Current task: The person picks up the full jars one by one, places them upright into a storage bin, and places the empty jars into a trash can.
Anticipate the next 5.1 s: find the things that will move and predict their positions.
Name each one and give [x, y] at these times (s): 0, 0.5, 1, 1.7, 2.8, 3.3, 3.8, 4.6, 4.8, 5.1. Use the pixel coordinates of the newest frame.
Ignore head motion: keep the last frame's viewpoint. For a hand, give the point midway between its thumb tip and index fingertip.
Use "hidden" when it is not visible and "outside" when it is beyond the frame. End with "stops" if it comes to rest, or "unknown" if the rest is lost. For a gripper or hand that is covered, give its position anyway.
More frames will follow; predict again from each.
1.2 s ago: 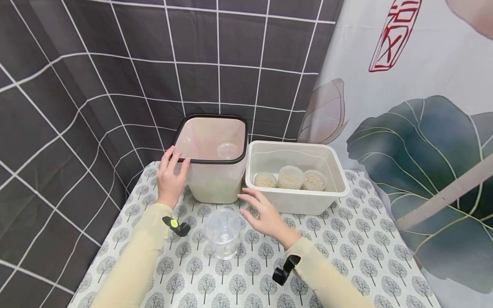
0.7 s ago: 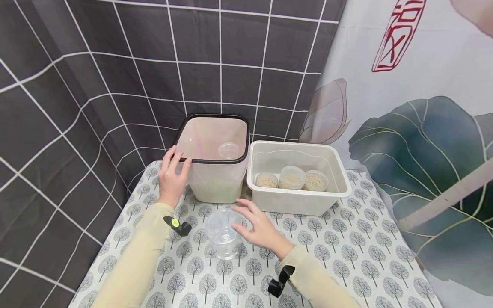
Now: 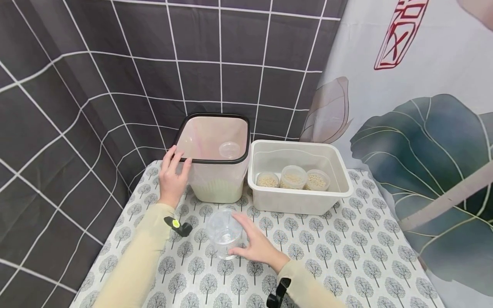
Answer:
empty clear plastic jar with lid: [225, 233] [225, 232] [225, 233] [227, 230] [233, 211] [244, 197] [253, 180] [253, 154] [248, 149] [244, 144]
right hand: [232, 234] [230, 234] [232, 235] [235, 233] [244, 218] [257, 204] [270, 187] [271, 163] [265, 158] [260, 153]

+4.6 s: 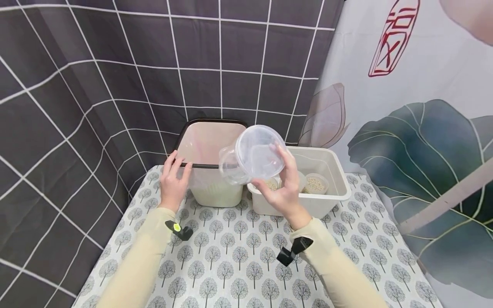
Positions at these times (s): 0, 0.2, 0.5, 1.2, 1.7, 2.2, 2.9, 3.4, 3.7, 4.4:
empty clear plastic jar with lid: [252, 156] [247, 151] [244, 146] [236, 135] [232, 132] [230, 130] [225, 141] [212, 154] stops
right hand: [269, 164] [263, 159] [259, 155] [250, 141] [245, 137] [243, 135] [236, 145] [239, 148] [244, 149] [249, 167]

